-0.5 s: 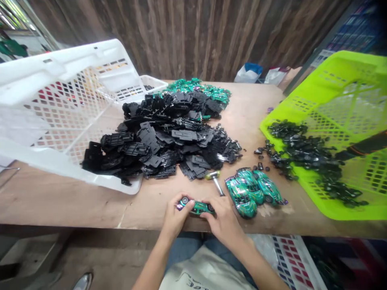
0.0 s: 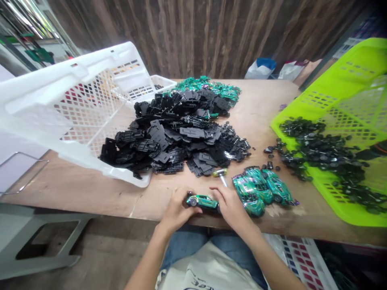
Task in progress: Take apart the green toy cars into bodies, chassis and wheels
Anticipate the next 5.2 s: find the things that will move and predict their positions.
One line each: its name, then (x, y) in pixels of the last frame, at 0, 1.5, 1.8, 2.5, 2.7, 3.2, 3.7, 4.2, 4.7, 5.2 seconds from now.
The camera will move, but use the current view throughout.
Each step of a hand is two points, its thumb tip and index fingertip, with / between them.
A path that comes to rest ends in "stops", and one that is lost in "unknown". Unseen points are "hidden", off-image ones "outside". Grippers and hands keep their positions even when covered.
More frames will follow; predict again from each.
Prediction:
small hammer with black handle: (223, 180) (230, 194) (243, 210) (229, 204) (217, 186) stops
green toy car body: (204, 202) hidden hidden (189, 186) (217, 196) (220, 209) (214, 203) (211, 205) (251, 195) (248, 183)
black toy car chassis: (203, 207) (202, 199) (202, 200) (202, 195) (216, 203) (219, 214) (215, 210) (211, 211) hidden hidden
bunch of green toy cars: (261, 188) (261, 188) (261, 188) (261, 188) (261, 188) (261, 188) (261, 188) (261, 188) (261, 188) (254, 181)
left hand: (200, 212)/(196, 197) (196, 193)/(193, 189) (196, 194)/(194, 189) (197, 192)/(193, 173) (209, 204)/(217, 187) (208, 212)/(221, 201) (211, 211)/(210, 197) (206, 209)/(215, 196) (236, 200)/(258, 193) (256, 187)/(241, 166)
right hand: (213, 193)/(207, 194) (241, 217)/(240, 209) (250, 237)/(240, 235) (238, 228)/(235, 219) (220, 205)/(222, 185) (226, 212)/(221, 202) (234, 205)/(232, 192) (210, 215)/(213, 199) (260, 203)/(254, 193) (262, 184)/(265, 183)

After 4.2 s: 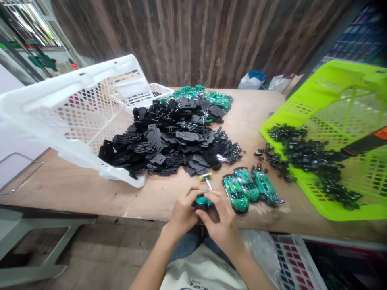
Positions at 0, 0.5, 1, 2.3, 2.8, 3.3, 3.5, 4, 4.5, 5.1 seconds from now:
small hammer with black handle: (209, 184) (209, 184) (209, 184) (209, 184) (209, 184) (223, 191) (233, 178) (234, 172) stops
green toy car body: (203, 201) (239, 192) (238, 182) hidden hidden hidden hidden hidden hidden hidden
bunch of green toy cars: (249, 188) (249, 188) (247, 181) outside hidden hidden hidden hidden hidden hidden
black toy car chassis: hidden hidden hidden hidden hidden hidden hidden (193, 159) (196, 164) (212, 169)
left hand: (199, 206)/(206, 193) (227, 197)/(245, 190) (245, 185)/(231, 166) unknown
right hand: (202, 210)/(204, 195) (246, 198)/(242, 189) (251, 183)/(254, 183) outside unknown

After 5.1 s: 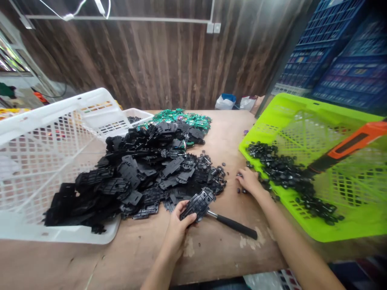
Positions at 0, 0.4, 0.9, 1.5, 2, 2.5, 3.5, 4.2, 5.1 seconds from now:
black toy car chassis: (198, 205) (191, 212) (198, 235) (202, 235) (196, 228) (193, 231) (175, 204) (179, 209) (189, 220)
green toy car body: hidden hidden hidden hidden hidden hidden hidden (182, 137) (232, 211)
axle with black wheels: (242, 190) (225, 204) (223, 209) (206, 216) (202, 210) (192, 211) (165, 202) (167, 203) (181, 207)
axle with black wheels: hidden hidden hidden hidden hidden (207, 153) (190, 206) (187, 212) (194, 229)
left hand: (198, 213)/(193, 204) (189, 215)/(182, 208) (207, 224)/(197, 211) (207, 226)/(204, 221) (210, 222)/(196, 220) (200, 219)/(193, 209) (172, 199)/(159, 198) (173, 201)/(162, 201) (187, 216)/(178, 202)
right hand: (239, 175)/(237, 174) (231, 210)/(222, 202) (217, 212)/(220, 205) (206, 221)/(204, 214) (204, 221)/(199, 204) (205, 151)/(207, 148) (181, 200)/(184, 197) (179, 130)/(182, 128) (226, 225)/(228, 207)

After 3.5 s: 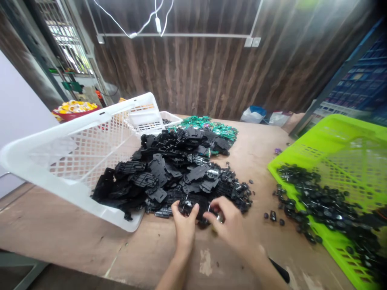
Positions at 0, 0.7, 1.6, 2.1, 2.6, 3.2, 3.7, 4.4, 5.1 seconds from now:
black toy car chassis: (198, 209) (201, 215) (211, 229) (229, 256) (228, 257) (229, 260) (223, 255) (233, 277) (229, 268)
green toy car body: hidden (210, 143) (261, 235) (238, 246) (237, 251) (232, 252) (227, 264) (234, 269) (229, 259)
axle with black wheels: (187, 205) (189, 206) (203, 214) hidden hidden hidden (212, 247) (217, 265) (214, 254)
axle with black wheels: (216, 216) (209, 221) (216, 241) hidden hidden hidden hidden outside hidden
left hand: (196, 203)/(182, 199) (197, 206)/(184, 202) (211, 225)/(201, 208) (231, 250)/(229, 227) (245, 261)/(235, 232) (228, 254)/(221, 230) (227, 255)/(225, 244) (228, 282)/(227, 257) (233, 270)/(227, 261)
right hand: (207, 207)/(210, 205) (209, 136)/(212, 134) (252, 248)/(254, 229) (233, 259)/(236, 247) unknown

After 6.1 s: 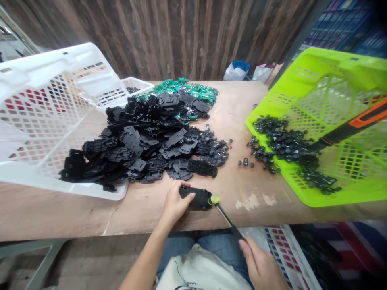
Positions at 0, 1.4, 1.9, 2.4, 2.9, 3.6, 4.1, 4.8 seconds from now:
small hammer with black handle: (231, 225) (232, 201) stops
black toy car chassis: (197, 198) (201, 202) (240, 191) (232, 183) stops
green toy car body: hidden (200, 198) (243, 185) (235, 178) stops
black toy car chassis: (203, 168) (203, 168) (198, 164) (189, 164) (181, 163) (186, 184) (193, 197) (195, 195)
axle with black wheels: (246, 163) (246, 163) (246, 163) (249, 160) (204, 197) (197, 180) stops
left hand: (190, 194)/(189, 186) (196, 203)/(202, 191) (195, 167)/(192, 159) (177, 162)/(181, 155) (164, 156)/(163, 154) (186, 174)/(183, 166) (199, 189)/(189, 170) (198, 191)/(192, 168)
right hand: (242, 244)/(239, 248) (200, 209)/(200, 195) (257, 201)/(247, 193) (249, 160)/(246, 158) (204, 199)/(203, 192) (196, 184)/(196, 180) (199, 186)/(199, 179) (201, 188)/(200, 180)

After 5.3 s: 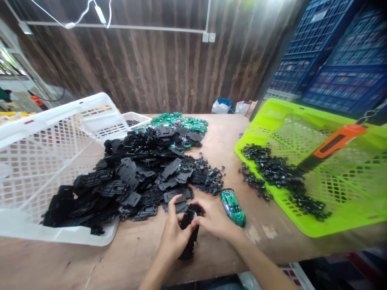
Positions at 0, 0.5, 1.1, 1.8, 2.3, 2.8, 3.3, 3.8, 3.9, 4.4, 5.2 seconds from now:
black toy car chassis: (189, 231) (179, 220) (177, 202) (174, 203) (181, 208) (182, 207) (180, 210) (168, 222) (171, 227) (197, 238) (199, 247)
green toy car body: hidden hidden hidden hidden (183, 146) (186, 147) (201, 146) (202, 239) (204, 238) (207, 231) (208, 244)
axle with black wheels: (193, 212) (171, 206) (166, 200) (160, 201) (166, 204) (169, 206) (166, 203) (158, 212) (162, 215) hidden hidden
axle with black wheels: hidden (224, 170) (190, 204) (186, 205) (192, 211) (189, 213) (187, 216) (172, 233) (175, 237) hidden hidden
left hand: (197, 220)/(182, 197) (181, 208)/(171, 203) (178, 199)/(167, 200) (174, 199)/(165, 200) (181, 204)/(170, 202) (184, 206)/(174, 204) (177, 203)/(166, 199) (165, 217)/(157, 208) (166, 221)/(159, 210) (199, 235)/(195, 219) (209, 249)/(199, 226)
right hand: (198, 211)/(191, 201) (219, 167)/(223, 168) (188, 213)/(191, 217) (182, 215)/(187, 214) (182, 144)/(184, 140) (183, 145)/(184, 142) (198, 143)/(199, 142) (201, 234)/(204, 224) (204, 243)/(211, 231) (201, 241)/(211, 218) (208, 234)/(205, 223)

